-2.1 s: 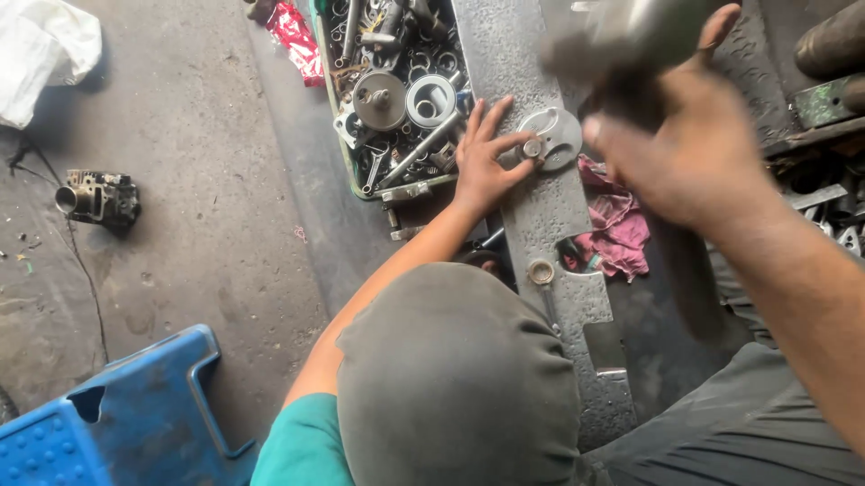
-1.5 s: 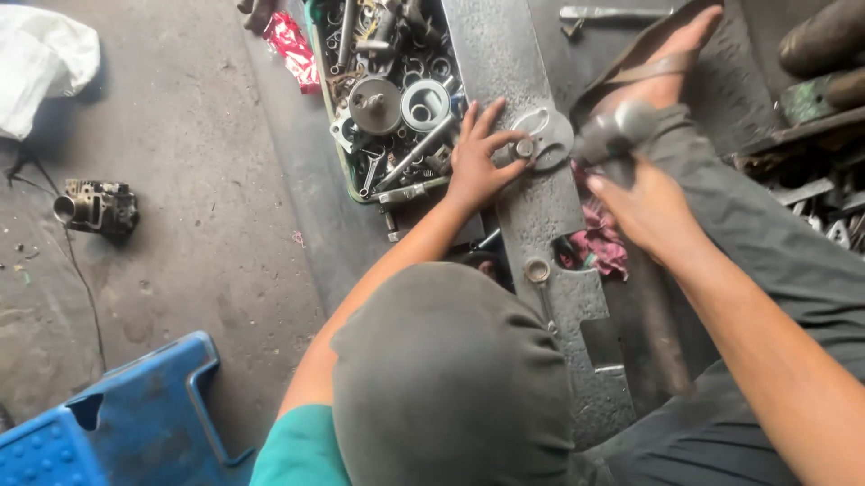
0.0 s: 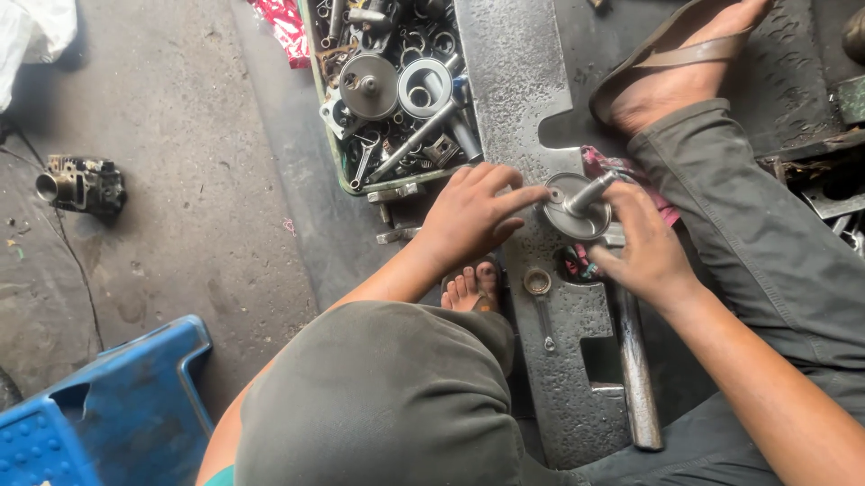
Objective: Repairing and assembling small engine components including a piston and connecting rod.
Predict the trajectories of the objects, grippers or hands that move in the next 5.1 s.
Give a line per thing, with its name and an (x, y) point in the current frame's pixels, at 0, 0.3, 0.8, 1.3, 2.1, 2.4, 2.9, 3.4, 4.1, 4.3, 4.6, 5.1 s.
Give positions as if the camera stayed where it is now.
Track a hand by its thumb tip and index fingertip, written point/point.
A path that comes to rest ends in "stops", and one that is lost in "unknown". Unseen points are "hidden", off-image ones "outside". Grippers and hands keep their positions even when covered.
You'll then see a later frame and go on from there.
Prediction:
short-handled sledge hammer: (631, 337) (631, 337) (631, 337) (631, 337) (623, 347) (627, 346) (725, 382) (813, 295) outside (813, 267) (710, 397) (655, 443)
crankshaft half with round steel web: (577, 205) (574, 195) (567, 131) (571, 138) (576, 161) (588, 159) (580, 159) (580, 175) (575, 180) (581, 176) (570, 180) (612, 153)
steel punch rod: (412, 140) (412, 140) (426, 123) (377, 90) (569, 120) (557, 127) (588, 117) (583, 134) (584, 135) (588, 140) (607, 133) (657, 112)
left hand: (519, 224)/(547, 191) (521, 210)/(549, 192) (400, 131)/(401, 128) (419, 118)/(406, 126) (578, 148)/(609, 150) (595, 151)/(620, 145) (587, 158)/(600, 164) (578, 172)/(584, 175) (594, 171)/(603, 178) (592, 173)/(605, 180) (588, 170)/(603, 169) (639, 138)/(643, 127)
right hand: (592, 245)/(598, 196) (581, 190)/(588, 156) (568, 131)/(573, 122) (571, 136)/(576, 125) (618, 264)/(657, 225) (595, 286)/(656, 247) (702, 323)/(684, 301) (724, 175)/(761, 107) outside (721, 192)/(751, 163) (665, 365)/(686, 343) (633, 431)/(617, 412)

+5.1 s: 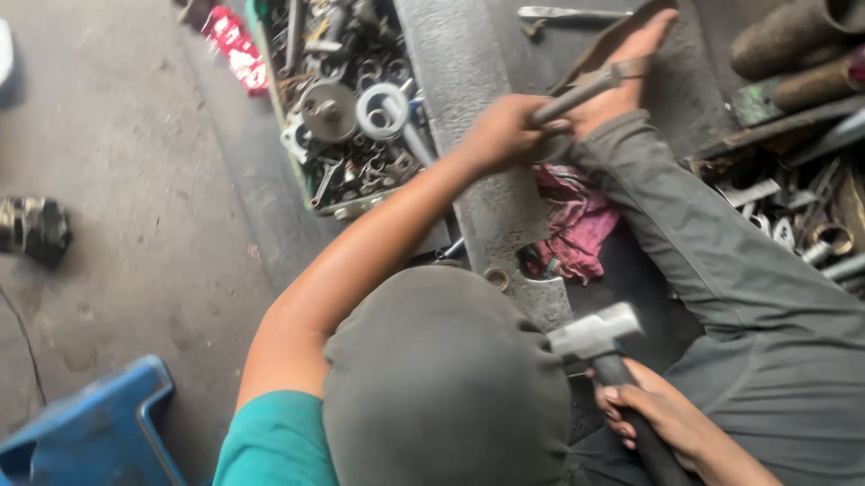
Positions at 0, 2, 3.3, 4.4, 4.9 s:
short-handled sledge hammer: (629, 398) hidden hidden (565, 327) (565, 327)
crankshaft half with round steel web: (547, 146) (508, 173) (508, 178) (539, 130) (502, 135)
steel punch rod: (574, 97) (543, 117) (539, 120) (418, 126) (354, 154)
left hand: (566, 130)/(569, 122) (556, 154)/(558, 153) (553, 156)/(557, 156) (406, 145)/(412, 123) (446, 145)/(438, 132)

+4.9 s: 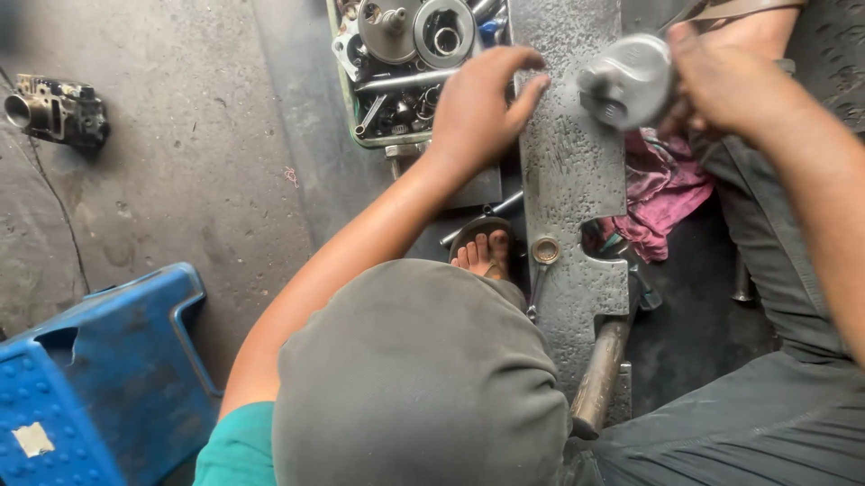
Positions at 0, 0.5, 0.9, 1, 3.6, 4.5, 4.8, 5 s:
pink checked rag: (658, 193) (658, 193) (724, 138) (760, 84) (680, 226) stops
red oil bottle with green cap: hidden hidden hidden hidden hidden (751, 59) (742, 74) (738, 91)
steel connecting rod: (541, 273) (541, 273) (541, 273) (541, 273) (588, 199) (596, 156) (611, 157) (611, 157)
left hand: (541, 78)/(534, 57) (540, 82)/(537, 71) (534, 72)/(534, 62) (534, 69)/(535, 59) (544, 179)/(559, 166) (557, 144)/(560, 126) (588, 70)/(608, 20) (591, 68)/(624, 29)
right hand: (679, 38)/(669, 101) (669, 67)/(655, 75) (745, 124)/(755, 94) (783, 83)/(792, 49) outside (799, 62)/(730, 55) (728, 104)/(740, 45) (711, 123)/(745, 63)

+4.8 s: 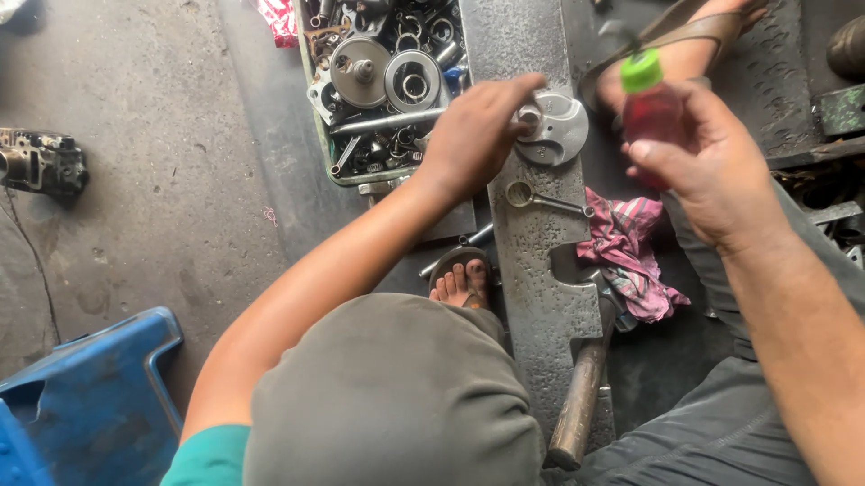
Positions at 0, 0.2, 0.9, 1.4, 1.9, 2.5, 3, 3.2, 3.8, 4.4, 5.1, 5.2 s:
red oil bottle with green cap: (651, 121) (654, 135) (625, 135) (620, 134) (621, 134) (619, 138) (629, 142) (632, 138) outside outside outside outside
left hand: (523, 121)/(533, 80) (528, 119)/(551, 85) (517, 158)/(515, 109) (514, 154)/(513, 118) (495, 153)/(513, 128) (492, 154)/(519, 124) (493, 155)/(519, 128) (494, 152)/(519, 127) (760, 92)/(848, 79) outside (589, 111)/(627, 89) (589, 111)/(634, 69)
right hand: (643, 147)/(647, 97) (635, 163)/(655, 111) (631, 159)/(637, 122) (629, 160)/(630, 123) (630, 158)/(633, 125) (627, 159)/(636, 118) (634, 160)/(643, 115) (634, 159)/(644, 114) outside outside (694, 126)/(699, 109) (734, 82)/(737, 67)

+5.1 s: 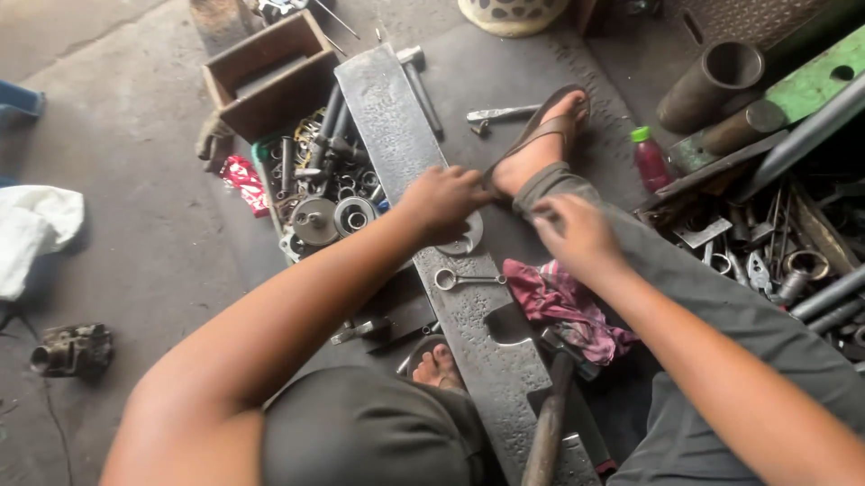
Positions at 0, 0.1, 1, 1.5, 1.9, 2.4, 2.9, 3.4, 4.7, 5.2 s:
crankshaft half with round steel web: (461, 235) (461, 235) (461, 235) (461, 235) (441, 212) stops
red oil bottle with green cap: (650, 161) (650, 161) (666, 108) (673, 93) (635, 108) stops
steel connecting rod: (465, 279) (465, 279) (465, 279) (465, 279) (444, 268) (433, 214) stops
left hand: (469, 227)/(490, 203) (466, 229)/(484, 191) (481, 220)/(503, 180) (470, 219)/(484, 183) (430, 225)/(433, 180) (387, 216)/(359, 173) (413, 220)/(352, 181) (408, 229)/(407, 216) (405, 214)/(367, 152) (413, 219)/(346, 157)
right hand: (545, 214)/(544, 201) (564, 174)/(562, 164) (670, 90)/(678, 80) (679, 81)/(697, 59) (464, 278)/(463, 254) (451, 208)/(461, 200) (451, 207)/(466, 195) (436, 209)/(455, 201) (466, 205)/(479, 220) (457, 209)/(473, 220)

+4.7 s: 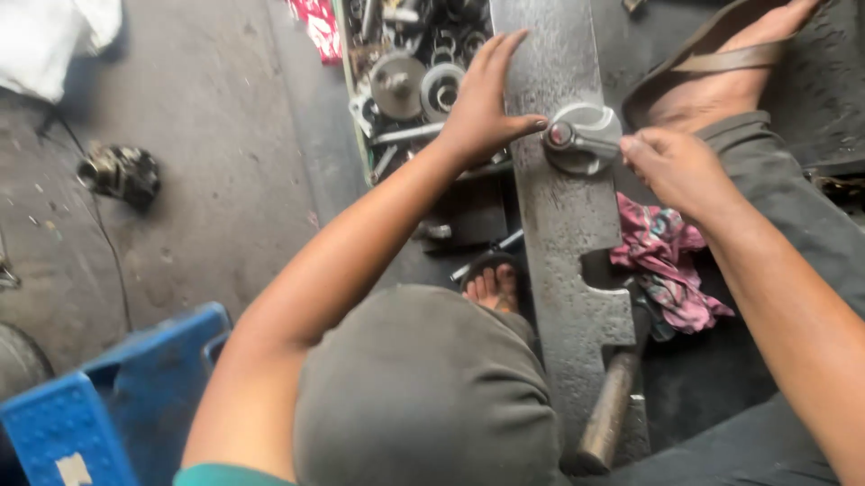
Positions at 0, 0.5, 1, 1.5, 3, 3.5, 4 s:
left hand: (543, 135)/(530, 39) (548, 143)/(489, 36) (540, 143)/(470, 68) (539, 147)/(481, 81) (565, 211)/(570, 167) (553, 190)/(556, 140) (565, 131)/(563, 90)
right hand: (623, 146)/(626, 167) (609, 148)/(617, 165) (574, 144)/(596, 145) (571, 149)/(596, 145) (576, 136)/(594, 132) stops

